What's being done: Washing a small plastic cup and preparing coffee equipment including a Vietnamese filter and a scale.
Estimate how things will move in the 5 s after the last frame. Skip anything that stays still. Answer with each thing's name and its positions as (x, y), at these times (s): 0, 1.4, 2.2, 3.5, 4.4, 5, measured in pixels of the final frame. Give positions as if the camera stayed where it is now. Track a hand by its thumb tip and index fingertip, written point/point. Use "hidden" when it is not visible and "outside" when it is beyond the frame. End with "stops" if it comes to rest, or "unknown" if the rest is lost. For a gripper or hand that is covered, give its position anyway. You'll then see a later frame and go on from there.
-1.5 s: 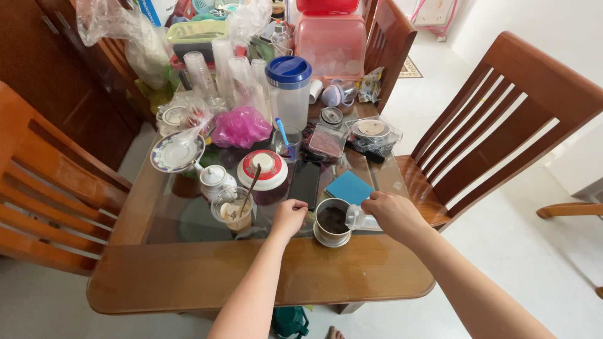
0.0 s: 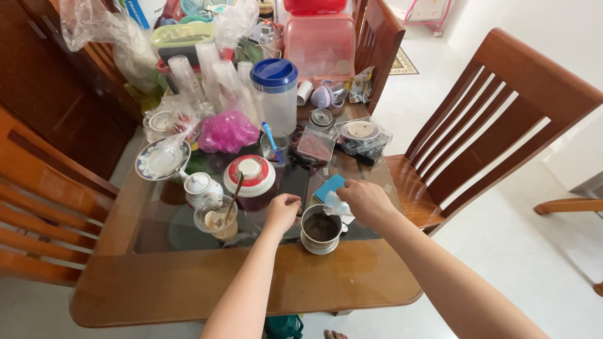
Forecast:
small clear plastic measuring cup: (337, 205) (368, 227) (367, 214) (369, 214) (361, 205) (383, 180)
metal coffee filter chamber: (320, 229) (326, 228) (329, 230) (333, 227) (325, 228) (325, 228)
left hand: (299, 202)/(301, 200) (327, 255)/(315, 197) (329, 255)/(321, 204) (333, 252)/(321, 209) (329, 249)/(309, 203) (342, 165)/(341, 161)
right hand: (353, 200)/(343, 196) (372, 216)/(369, 214) (375, 205)/(374, 204) (379, 206)/(377, 205) (372, 199)/(372, 197) (398, 178)/(396, 174)

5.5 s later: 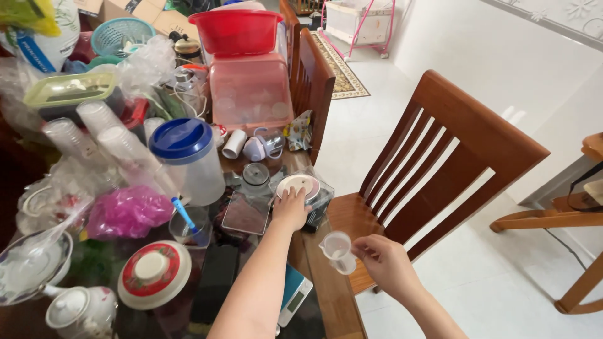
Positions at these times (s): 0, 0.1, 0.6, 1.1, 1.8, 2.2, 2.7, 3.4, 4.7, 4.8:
small clear plastic measuring cup: (338, 252) (339, 251) (336, 252) (335, 250) (308, 244) (265, 251) (244, 267) (270, 263) (275, 319) (270, 321)
hat-shaped metal filter plate: (299, 187) (299, 187) (297, 196) (292, 187) (213, 252) outside outside (195, 325) (205, 331) (205, 330)
flat perforated filter press disc: (297, 185) (297, 185) (291, 192) (293, 183) (216, 252) (181, 336) (170, 336) (152, 336) stops
left hand: (308, 209)/(302, 187) (313, 205)/(302, 186) (310, 212)/(293, 206) (293, 211)/(297, 201) (221, 267)/(208, 255) outside/(182, 330) outside/(175, 333) (204, 319)/(196, 314) (174, 326)/(189, 317) (174, 326)/(190, 318)
right hand: (355, 251)/(353, 246) (355, 250)/(353, 245) (351, 250)/(349, 245) (351, 248)/(350, 244) (327, 242)/(324, 235) (283, 246)/(281, 237) (261, 260)/(261, 250) (289, 257)/(287, 248) (287, 304)/(274, 305) (286, 308)/(270, 308)

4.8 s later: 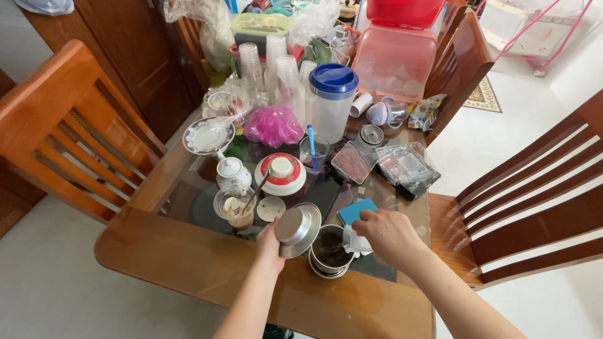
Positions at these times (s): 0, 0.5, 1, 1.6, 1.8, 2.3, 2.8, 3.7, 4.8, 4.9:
small clear plastic measuring cup: (356, 240) (363, 227) (349, 240) (361, 221) (363, 220) (364, 214) (367, 206) (356, 190) (351, 189) (352, 194)
hat-shaped metal filter plate: (297, 230) (299, 230) (303, 229) (310, 231) (320, 238) (332, 246) stops
flat perforated filter press disc: (271, 209) (271, 209) (271, 209) (271, 209) (271, 209) (271, 209) (271, 209) (267, 210) (323, 229) (325, 233)
left hand: (275, 218)/(286, 219) (275, 217)/(285, 218) (278, 215)/(288, 218) (283, 216)/(292, 220) (293, 218)/(301, 226) (309, 224)/(307, 230) (294, 218)/(293, 225) (278, 223)/(272, 208) (319, 238)/(325, 227) (321, 243)/(328, 232)
right hand: (373, 236)/(359, 231) (379, 224)/(365, 219) (368, 247)/(358, 243) (367, 247)/(354, 241) (373, 230)/(371, 225) (377, 221)/(379, 219) (380, 213)/(380, 212) (369, 198)/(370, 197) (365, 197)/(365, 197) (366, 202)/(367, 202)

